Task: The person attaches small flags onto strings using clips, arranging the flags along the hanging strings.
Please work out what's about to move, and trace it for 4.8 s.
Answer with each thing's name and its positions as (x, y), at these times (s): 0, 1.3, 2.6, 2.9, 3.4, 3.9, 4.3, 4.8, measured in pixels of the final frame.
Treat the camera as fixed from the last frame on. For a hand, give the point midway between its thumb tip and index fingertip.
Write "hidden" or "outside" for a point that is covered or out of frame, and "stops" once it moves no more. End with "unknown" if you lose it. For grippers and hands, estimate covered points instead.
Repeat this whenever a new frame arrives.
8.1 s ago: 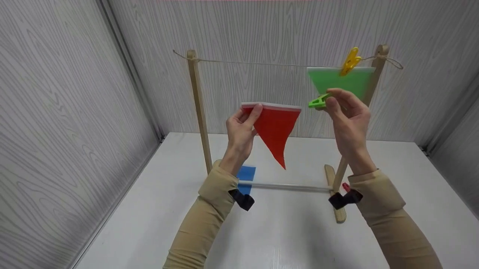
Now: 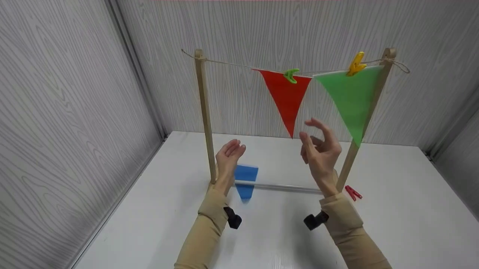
blue triangular flag: (245, 178) (244, 176) (245, 179) (247, 182) (255, 192) (264, 197) (270, 201) (271, 206)
left hand: (238, 140) (243, 182) (242, 191) (245, 193) (252, 196) (259, 201) (262, 204) (264, 204)
right hand: (302, 124) (278, 177) (277, 190) (276, 191) (276, 192) (277, 191) (284, 190) (283, 196)

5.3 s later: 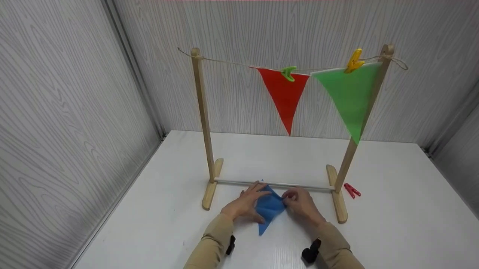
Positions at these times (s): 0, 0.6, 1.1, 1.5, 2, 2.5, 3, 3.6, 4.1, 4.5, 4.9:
blue triangular flag: (270, 205) (271, 207) (272, 208) (273, 208) (282, 207) (280, 196) (282, 198) (279, 202) stops
left hand: (265, 203) (266, 207) (266, 207) (266, 207) (266, 193) (257, 171) (259, 177) (252, 183) stops
right hand: (280, 196) (282, 194) (282, 190) (282, 187) (286, 181) (288, 175) (290, 177) (334, 173) (356, 182) (353, 186) (352, 189)

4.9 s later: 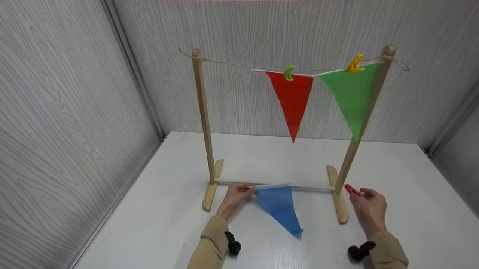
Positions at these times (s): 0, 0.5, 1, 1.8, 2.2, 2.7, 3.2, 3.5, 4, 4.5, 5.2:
blue triangular flag: (280, 204) (280, 204) (280, 204) (280, 204) (280, 201) (278, 196) (271, 175) (266, 164) (254, 142) (245, 131) (237, 112)
red clothespin: (352, 191) (353, 191) (353, 191) (354, 187) (357, 184) (361, 177) (368, 169) (367, 165) (363, 155) (340, 133) (306, 101)
left hand: (253, 185) (253, 185) (252, 185) (253, 185) (252, 183) (248, 177) (241, 161) (234, 152) (219, 133) (209, 116) (200, 94)
right hand: (353, 189) (352, 192) (352, 192) (354, 186) (360, 181) (367, 171) (375, 165) (373, 160) (368, 149) (348, 127) (311, 95)

